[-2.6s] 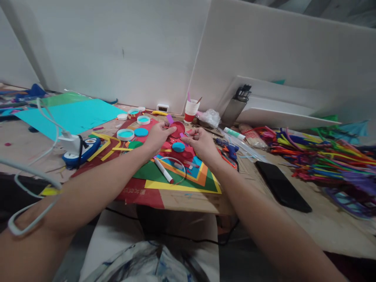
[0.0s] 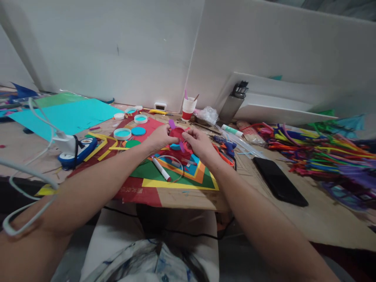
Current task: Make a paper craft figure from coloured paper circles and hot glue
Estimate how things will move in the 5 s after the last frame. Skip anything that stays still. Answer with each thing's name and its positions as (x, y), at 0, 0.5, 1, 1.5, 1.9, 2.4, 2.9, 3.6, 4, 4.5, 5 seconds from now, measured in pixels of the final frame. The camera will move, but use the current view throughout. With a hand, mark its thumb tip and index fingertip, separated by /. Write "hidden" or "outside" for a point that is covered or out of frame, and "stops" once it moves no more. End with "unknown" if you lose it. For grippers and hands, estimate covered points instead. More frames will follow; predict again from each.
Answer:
red round lid with purple paper tab: (177, 135) (178, 134) (177, 132) (176, 132) (176, 132) (169, 138) (166, 137) (172, 143) (175, 141) (170, 134) (174, 135)
purple paper strip: (182, 146) (183, 146) (183, 144) (183, 141) (181, 139) (171, 146) (166, 146) (169, 151) (171, 151) (173, 144) (175, 146)
red and white pen: hidden hidden hidden hidden hidden (187, 134) (187, 134) (201, 135) (198, 138) (194, 141) (198, 139)
left hand: (182, 141)/(178, 134) (186, 140)/(178, 135) (184, 134)/(179, 131) (183, 135)/(179, 130) (182, 135)/(179, 130) (172, 126)/(175, 127) (173, 127)/(170, 125) (182, 132)/(177, 133) (182, 129)/(180, 129) (174, 121)/(173, 124) (175, 123)/(175, 124)
right hand: (182, 133)/(184, 137) (182, 134)/(186, 137) (182, 133)/(185, 136) (181, 137)/(184, 135) (182, 137)/(185, 132) (186, 162)/(189, 163) (195, 141)/(190, 142) (191, 128)/(190, 128) (186, 130)/(190, 130) (181, 135)/(182, 134) (186, 130)/(187, 129)

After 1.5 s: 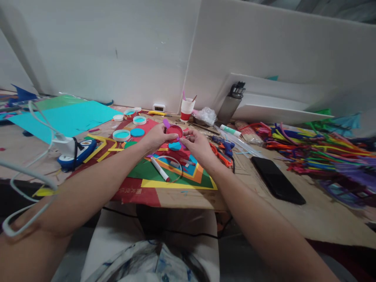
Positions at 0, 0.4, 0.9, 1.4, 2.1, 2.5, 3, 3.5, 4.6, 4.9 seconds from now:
red round lid with purple paper tab: (174, 132) (174, 133) (167, 139) (165, 138) (170, 144) (173, 142) (169, 135) (172, 136) (176, 140) (176, 141)
purple paper strip: (182, 142) (179, 140) (169, 147) (165, 147) (167, 152) (170, 152) (171, 145) (173, 147) (173, 152) (173, 152)
red and white pen: hidden hidden (185, 135) (185, 135) (198, 135) (196, 138) (192, 142) (196, 139) stops
left hand: (181, 136)/(177, 131) (180, 136)/(177, 131) (170, 127)/(174, 128) (171, 128)/(168, 126) (180, 133)/(176, 134) (180, 130)/(178, 130) (173, 122)/(172, 125) (173, 124)/(173, 125) (182, 128)/(182, 127) (182, 128)/(182, 127)
right hand: (180, 138)/(183, 135) (180, 137)/(183, 133) (185, 162)/(188, 163) (193, 141)/(189, 142) (189, 129)/(188, 128) (184, 130)/(187, 131) (179, 136)/(180, 134) (184, 131)/(184, 130) stops

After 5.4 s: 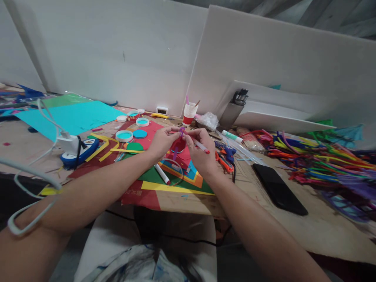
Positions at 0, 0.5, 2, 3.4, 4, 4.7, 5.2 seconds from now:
red round lid with purple paper tab: (179, 143) (177, 143) (145, 114) (140, 116) (128, 106) (127, 100) (121, 98)
purple paper strip: (175, 154) (174, 154) (150, 123) (144, 125) (135, 114) (133, 110) (129, 109)
red and white pen: (199, 144) (200, 143) (187, 140) hidden hidden hidden hidden
light blue patterned pen: (119, 157) (119, 157) (119, 157) (119, 157) (119, 157) (119, 157) (129, 143)
left hand: (185, 131)/(185, 130) (182, 131)/(182, 129) (142, 98)/(139, 100) (139, 106)/(138, 104) (123, 96)/(121, 94) (120, 86)/(118, 87) (111, 84)/(110, 83)
right hand: (187, 135)/(187, 134) (187, 134)/(189, 134) (195, 157)/(186, 156) (228, 130)/(224, 129) (215, 137)/(212, 139) (160, 150)/(156, 152) (118, 159)/(118, 159)

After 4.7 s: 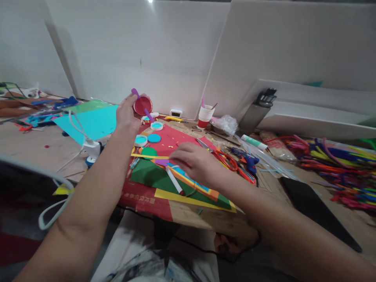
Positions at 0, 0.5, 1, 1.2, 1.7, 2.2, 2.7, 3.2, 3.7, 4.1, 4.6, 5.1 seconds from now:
red round lid with purple paper tab: (143, 106) (138, 105) (140, 106) (146, 112) (186, 146) (187, 147) (188, 149) stops
purple paper strip: (149, 115) (145, 114) (147, 115) (152, 121) (185, 155) (185, 157) (186, 160) stops
light blue patterned pen: (135, 163) (144, 151) (156, 135) (184, 120) (240, 129) (225, 146) (213, 151) stops
left hand: (137, 94)/(135, 94) (129, 92)/(128, 90) (132, 91)/(131, 93) (144, 96)/(142, 101) (191, 134)/(192, 133) (190, 135)/(191, 134) (193, 137)/(194, 136) stops
right hand: (175, 159)/(170, 160) (134, 163)/(134, 163) (158, 132)/(163, 131) (185, 115)/(195, 115) (241, 118)/(239, 125) (208, 136)/(211, 136) (197, 141)/(198, 139) stops

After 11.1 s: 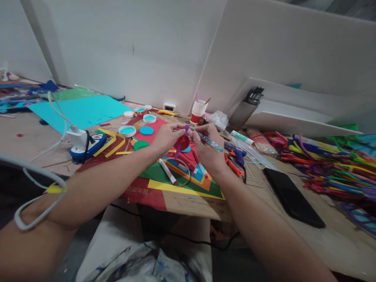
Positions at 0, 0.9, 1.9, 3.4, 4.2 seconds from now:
red round lid with purple paper tab: (182, 142) (174, 132) (144, 93) (140, 99) (148, 103)
purple paper strip: (177, 152) (176, 142) (151, 98) (149, 108) (156, 111)
light blue patterned pen: (209, 141) (208, 141) (190, 153) stops
left hand: (190, 129)/(192, 128) (175, 123)/(174, 123) (139, 88)/(137, 80) (137, 91)/(129, 82) (146, 96)/(143, 91)
right hand: (193, 132)/(195, 132) (197, 136)/(195, 130) (196, 145)/(191, 141) (125, 122)/(115, 116) (163, 111)/(163, 115)

